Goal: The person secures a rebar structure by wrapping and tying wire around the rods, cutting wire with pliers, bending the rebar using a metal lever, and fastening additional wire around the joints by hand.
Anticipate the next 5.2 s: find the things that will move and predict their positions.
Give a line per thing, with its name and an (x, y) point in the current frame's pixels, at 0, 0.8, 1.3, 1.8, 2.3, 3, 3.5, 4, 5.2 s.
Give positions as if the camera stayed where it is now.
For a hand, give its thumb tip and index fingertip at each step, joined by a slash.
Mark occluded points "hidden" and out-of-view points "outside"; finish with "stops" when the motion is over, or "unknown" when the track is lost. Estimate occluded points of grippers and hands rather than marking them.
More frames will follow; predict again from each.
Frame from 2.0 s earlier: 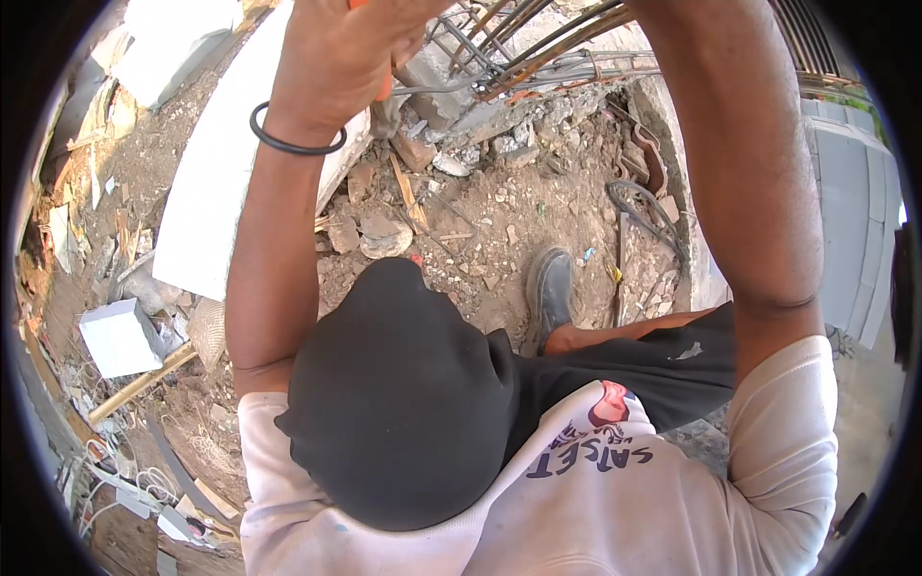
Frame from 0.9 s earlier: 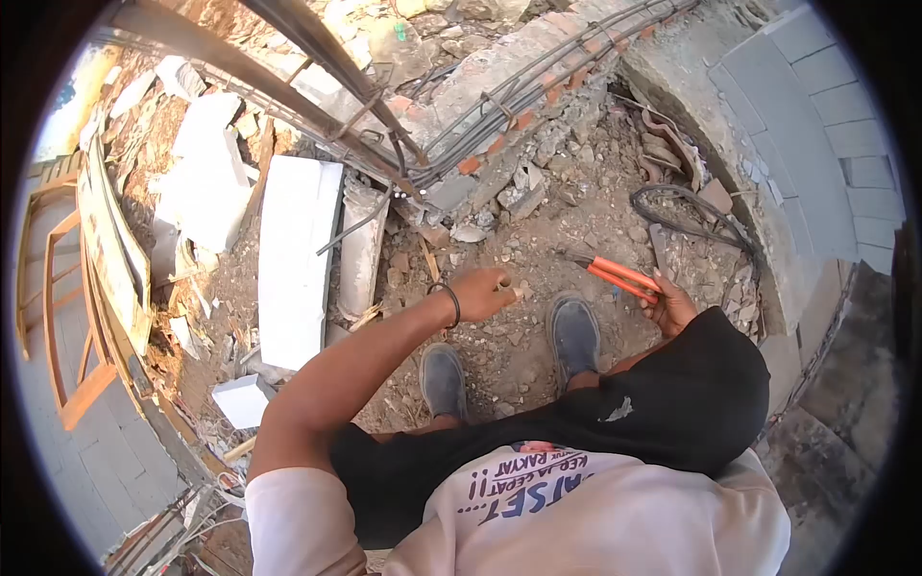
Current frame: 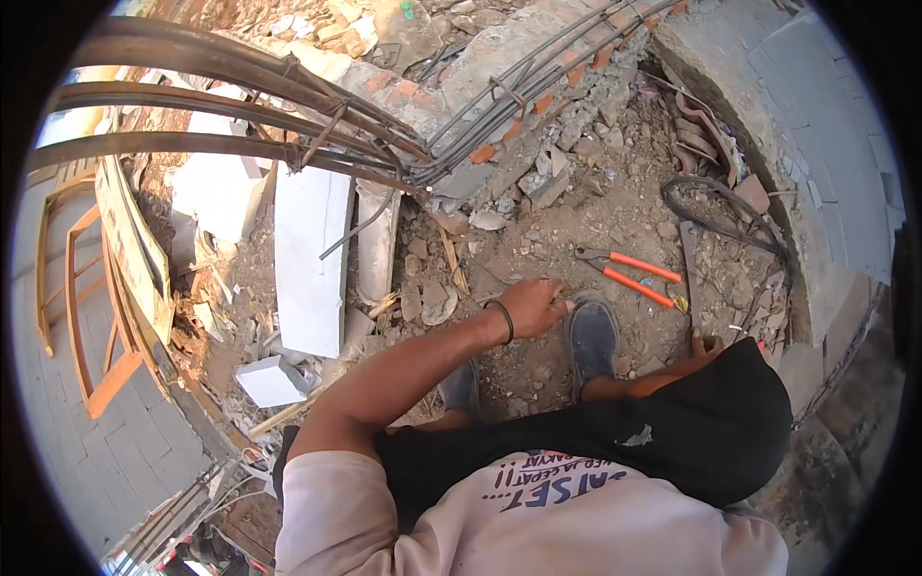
long metal bending lever: (691, 291) (607, 259) (509, 230) (471, 243) (457, 297) (474, 282) (454, 296) (445, 304) (433, 301)
thin gray rebar rod end: (357, 229) (376, 213) (371, 217) (358, 227) (357, 229) (358, 228) (355, 226) (355, 220) (345, 216)
left hand: (565, 304)/(554, 295) (359, 226)/(346, 239) (355, 231)/(354, 239) (342, 239)/(338, 248) (339, 241)/(337, 249) (341, 240)/(337, 246) (339, 239)/(334, 247) (341, 230)/(334, 236) (254, 239)/(295, 194)
right hand: (737, 305)/(723, 315) (705, 313)/(714, 303) (569, 263)/(604, 253) (504, 302)/(541, 306) (451, 340)/(468, 353) (473, 327)/(495, 340) (451, 338)/(463, 360) (423, 356)/(435, 358) (405, 352)/(417, 359)

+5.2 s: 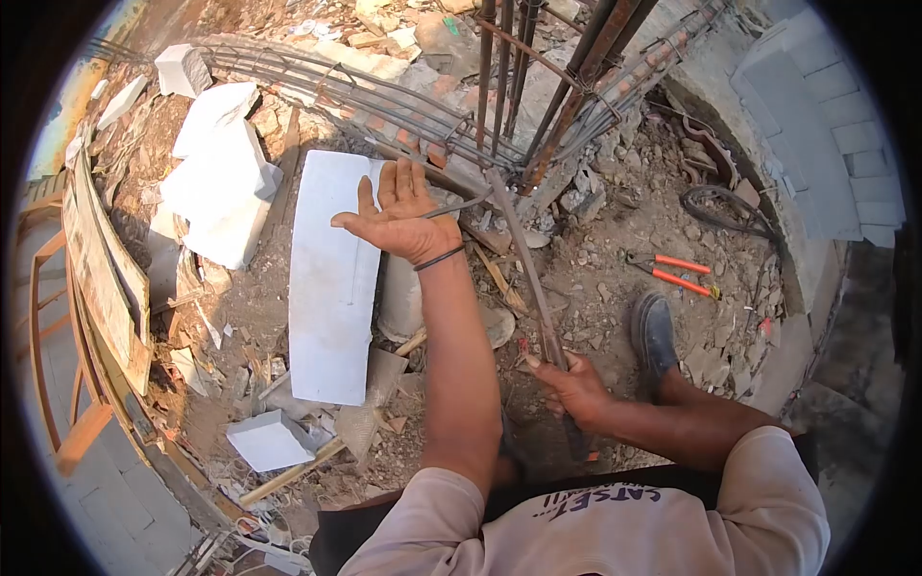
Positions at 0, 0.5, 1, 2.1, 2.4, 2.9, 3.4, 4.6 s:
long metal bending lever: (542, 305) (527, 302) (500, 302) (557, 286) (575, 283) (588, 292) (582, 303) (463, 327)
thin gray rebar rod end: (449, 209) (441, 202) (452, 189) stops
left hand: (332, 224)/(368, 185) (331, 208)/(374, 164) (331, 166)/(378, 144) (343, 165)/(389, 147) (350, 169)/(399, 153) (348, 170)/(395, 152) (348, 169)/(394, 153) (358, 142)/(405, 136)
right hand: (532, 361)/(537, 369) (513, 362)/(525, 373) (473, 365)/(486, 381) (578, 323)/(585, 353) (596, 328)/(610, 336) (607, 326)/(618, 334) (587, 326)/(591, 341) (435, 344)/(451, 377)

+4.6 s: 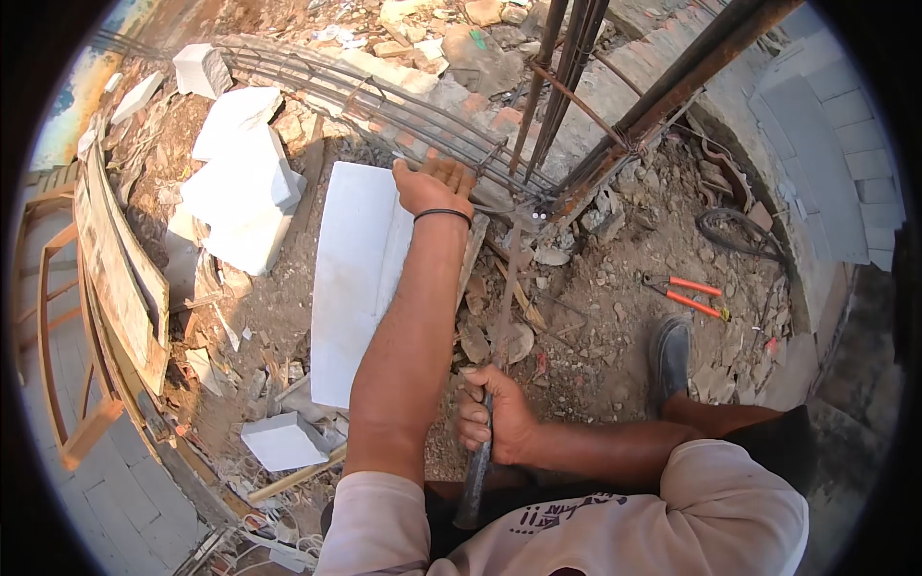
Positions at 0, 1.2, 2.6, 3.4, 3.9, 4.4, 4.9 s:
long metal bending lever: (496, 353) (466, 347) (426, 306) (411, 288) (497, 349) (603, 339) (663, 327)
thin gray rebar rod end: (487, 212) (463, 193) (469, 187) (472, 178) (454, 162) stops
left hand: (393, 163)/(437, 157) (457, 455)/(433, 445) (352, 402)/(343, 385) (327, 364)/(320, 351) (510, 454)/(498, 451) (546, 348)/(531, 316) (624, 298)/(623, 277)
right hand: (469, 368)/(483, 399) (440, 342)/(439, 371) (427, 252)/(438, 285) (414, 239)/(422, 267) (475, 315)/(483, 323) (579, 345)/(584, 316) (728, 478)/(741, 406)

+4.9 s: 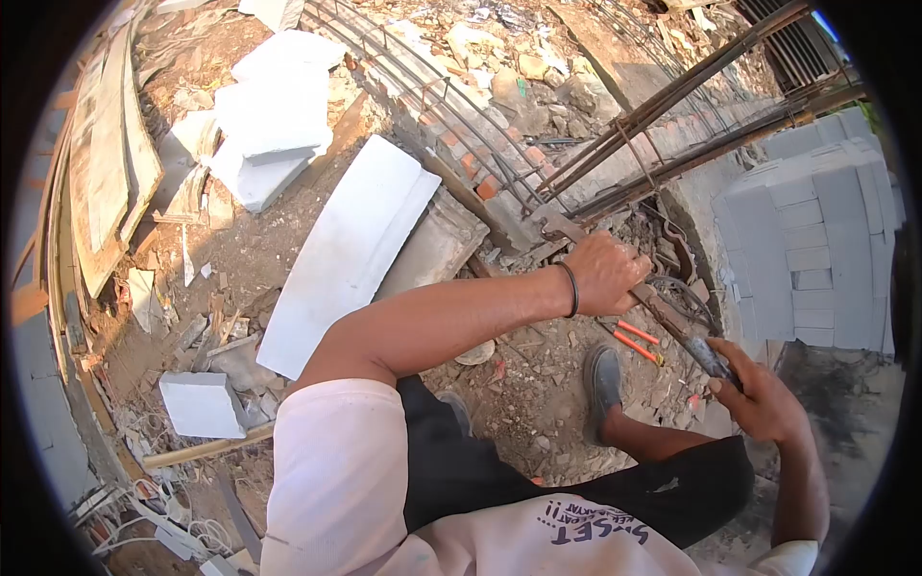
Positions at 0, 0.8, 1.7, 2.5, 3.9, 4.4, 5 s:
orange-handled pliers: (632, 338) (632, 338) (632, 338) (632, 338) (663, 199) (556, 134) (536, 140)
long metal bending lever: (653, 302) (625, 281) (532, 300) (600, 275) (569, 387) stops
left hand: (621, 287)/(623, 272) (577, 367)/(594, 344) (346, 421)/(325, 408) (629, 289)/(613, 295) (384, 139)/(381, 141) (408, 95)/(411, 104) (384, 108)/(390, 119)
right hand: (712, 394)/(710, 349) (681, 356)/(680, 326) (561, 371)/(566, 377) (656, 353)/(653, 334) (735, 242)/(738, 233) (588, 122)/(589, 104) (559, 131)/(556, 108)

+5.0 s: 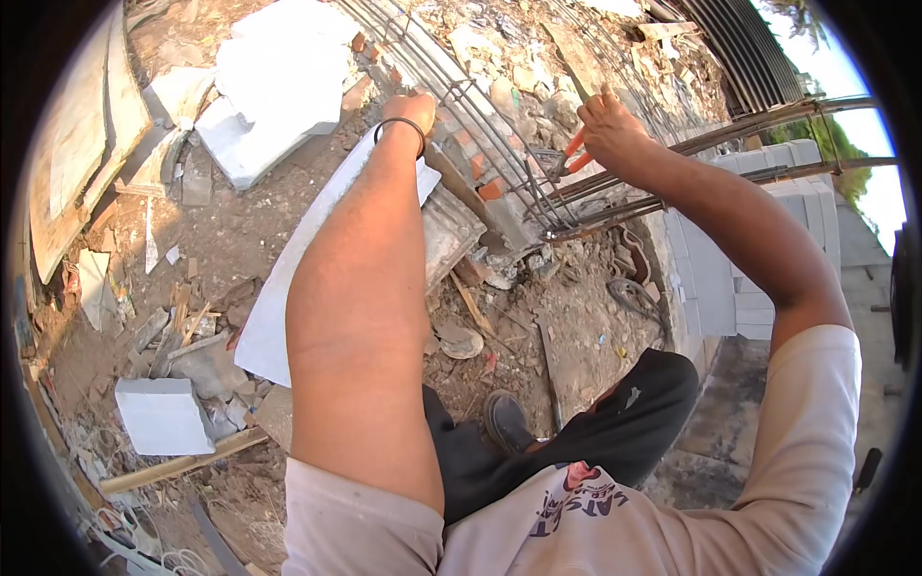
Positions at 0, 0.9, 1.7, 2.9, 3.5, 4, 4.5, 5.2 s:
orange-handled pliers: (572, 156) (546, 283) (485, 208) (521, 181) (519, 201) (526, 189) (514, 183) (507, 222)
left hand: (429, 96)/(427, 109) (400, 103)/(399, 119) (437, 361)/(387, 323) (450, 479)/(430, 477) (455, 484)/(411, 469) (450, 464)/(402, 450) (440, 452)/(391, 445) (429, 456)/(387, 445)
right hand: (597, 152)/(594, 132) (543, 292)/(540, 306) (491, 208)/(472, 190) (518, 195)/(523, 173) (521, 209)/(503, 183) (523, 200)/(518, 172) (505, 195)/(496, 167) (514, 225)/(497, 233)

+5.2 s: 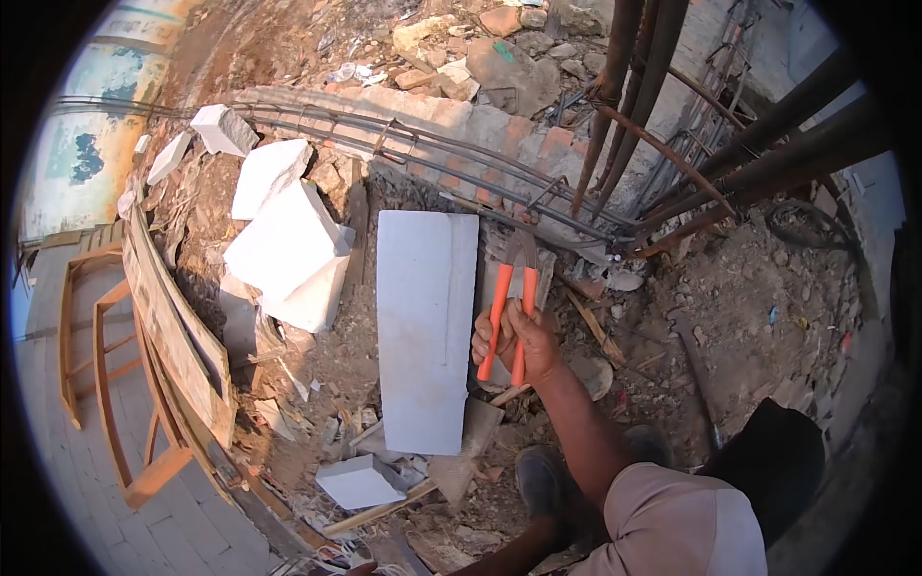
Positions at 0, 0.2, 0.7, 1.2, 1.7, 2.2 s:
orange-handled pliers: (511, 302) (506, 304) (477, 291) (475, 288) (532, 305) (566, 382)
right hand: (519, 305)/(499, 329) (515, 310)/(484, 310) (481, 300)/(455, 279) (474, 296)/(449, 272) (523, 294)/(505, 315) (554, 388)/(565, 400)

